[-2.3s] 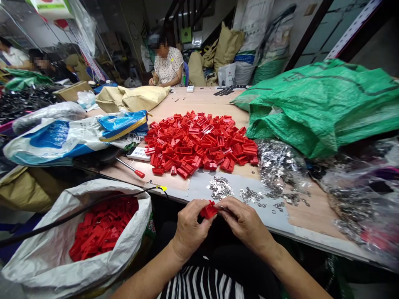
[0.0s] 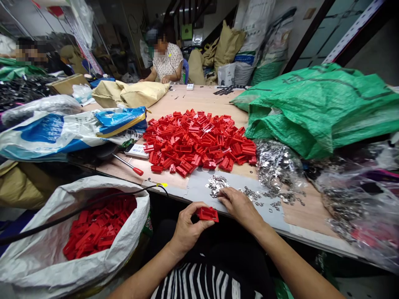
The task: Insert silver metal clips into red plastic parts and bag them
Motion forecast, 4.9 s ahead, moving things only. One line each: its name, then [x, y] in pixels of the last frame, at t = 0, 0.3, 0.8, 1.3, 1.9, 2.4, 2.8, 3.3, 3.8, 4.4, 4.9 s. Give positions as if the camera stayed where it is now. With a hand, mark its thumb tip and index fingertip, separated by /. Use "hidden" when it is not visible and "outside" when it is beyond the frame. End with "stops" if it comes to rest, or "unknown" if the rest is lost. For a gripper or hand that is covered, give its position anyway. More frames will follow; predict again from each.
red plastic part: [208, 214] [203, 207] [206, 204] [206, 206] [202, 201] [203, 199] [204, 200] [203, 202] [206, 210] stops
thin metal pick tool: hidden hidden hidden hidden [214, 201] [212, 206] [211, 206] [212, 205] [216, 211] hidden hidden
left hand: [214, 221]/[210, 210] [208, 212]/[203, 202] [208, 208]/[205, 190] [208, 205]/[207, 192] [206, 207]/[209, 197] [209, 207]/[211, 194] [210, 207]/[212, 195] [209, 208]/[210, 197] [204, 202]/[201, 205] [202, 199]/[204, 202] [200, 198]/[205, 202]
right hand: [222, 197]/[219, 196] [223, 196]/[222, 197] [215, 202]/[216, 207] [214, 213]/[213, 213] [219, 207]/[212, 202] [216, 206]/[212, 206] [216, 206]/[213, 208] [215, 206]/[210, 205] [215, 212]/[206, 199] [217, 209]/[206, 204] [215, 212]/[205, 204]

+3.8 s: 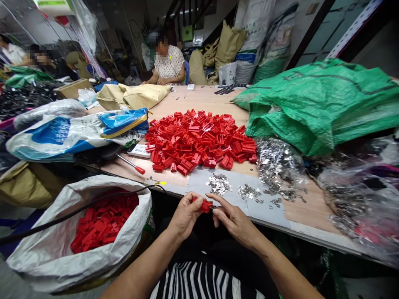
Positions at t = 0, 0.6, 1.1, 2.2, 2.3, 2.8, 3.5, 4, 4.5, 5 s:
red plastic part: hidden hidden hidden hidden hidden [238, 165] [213, 208] [207, 210] [208, 211] [211, 207]
thin metal pick tool: [216, 207] hidden hidden hidden hidden hidden [230, 212] [297, 210] [290, 208] [250, 203]
small silver metal clip: hidden hidden hidden hidden hidden hidden hidden hidden [278, 204] [238, 204]
right hand: [214, 208]/[206, 196] [216, 205]/[206, 201] [214, 208]/[204, 200] [232, 175]/[232, 166] [232, 172]/[232, 160] [233, 169]/[237, 156] [220, 218]/[211, 194] [281, 203]/[279, 202] [282, 207]/[279, 207] [242, 205]/[241, 205]

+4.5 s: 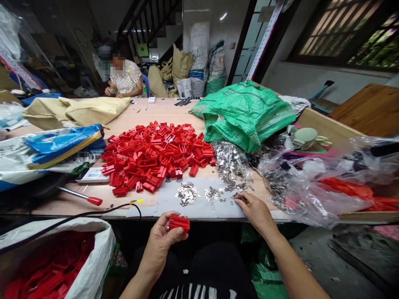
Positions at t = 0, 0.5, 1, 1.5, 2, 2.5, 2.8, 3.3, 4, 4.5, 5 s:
red plastic part: [179, 223] [182, 218] [183, 219] [184, 219] [184, 219] [183, 219] [185, 223] [188, 230] [181, 222] [178, 222] [177, 215]
thin metal pick tool: [243, 198] [212, 205] [193, 216] [192, 214] [191, 215] [197, 209] [193, 211] [194, 217] hidden hidden [199, 194]
small silver metal clip: [234, 197] [202, 209] [186, 214] [185, 213] [185, 213] hidden hidden hidden hidden hidden hidden
left hand: [184, 225]/[179, 216] [186, 224]/[182, 209] [185, 225]/[184, 210] [184, 224]/[183, 210] [183, 224]/[184, 212] [184, 224]/[183, 211] [186, 228]/[185, 215] [191, 236]/[190, 223] [184, 229]/[180, 218] [181, 228]/[177, 215] [179, 222]/[175, 210]
right hand: [237, 199]/[236, 199] [206, 209]/[206, 209] [190, 216]/[187, 219] [190, 216]/[185, 215] [190, 216]/[187, 218] [190, 211]/[192, 211] [185, 218]/[192, 216] [190, 226]/[194, 222] [202, 197]/[202, 198] [201, 193]/[202, 194] [196, 198]/[194, 199]

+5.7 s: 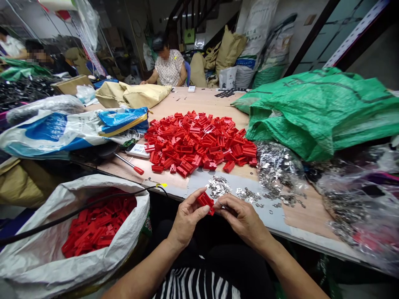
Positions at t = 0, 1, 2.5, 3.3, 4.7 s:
left hand: [209, 207]/[206, 188] [210, 206]/[207, 194] [215, 210]/[211, 194] [216, 211]/[213, 198] [213, 210]/[215, 199]
right hand: [217, 207]/[215, 210] [221, 205]/[214, 198] [219, 215]/[215, 216] [222, 204]/[215, 201] [219, 208]/[214, 210]

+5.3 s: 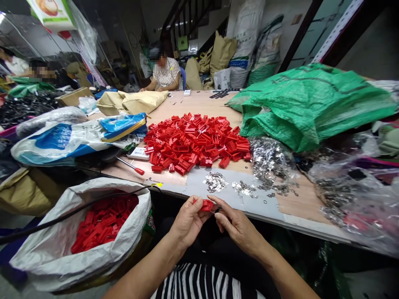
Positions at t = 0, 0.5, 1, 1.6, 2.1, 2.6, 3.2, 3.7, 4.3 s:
red plastic part: [207, 205] [204, 213] [205, 226] hidden hidden hidden hidden hidden hidden
thin metal pick tool: [216, 210] hidden hidden hidden [237, 234] [239, 236] [234, 226] [236, 228] [243, 230]
left hand: [203, 198]/[203, 202] [200, 205]/[204, 208] [200, 215]/[202, 220] unknown
right hand: [216, 212]/[208, 197] [215, 219]/[204, 207] [216, 224]/[206, 218] [234, 229]/[226, 228] [236, 233]/[229, 233] [239, 237]/[232, 235] [233, 226]/[230, 233] [235, 229]/[236, 241] [241, 231]/[242, 244]

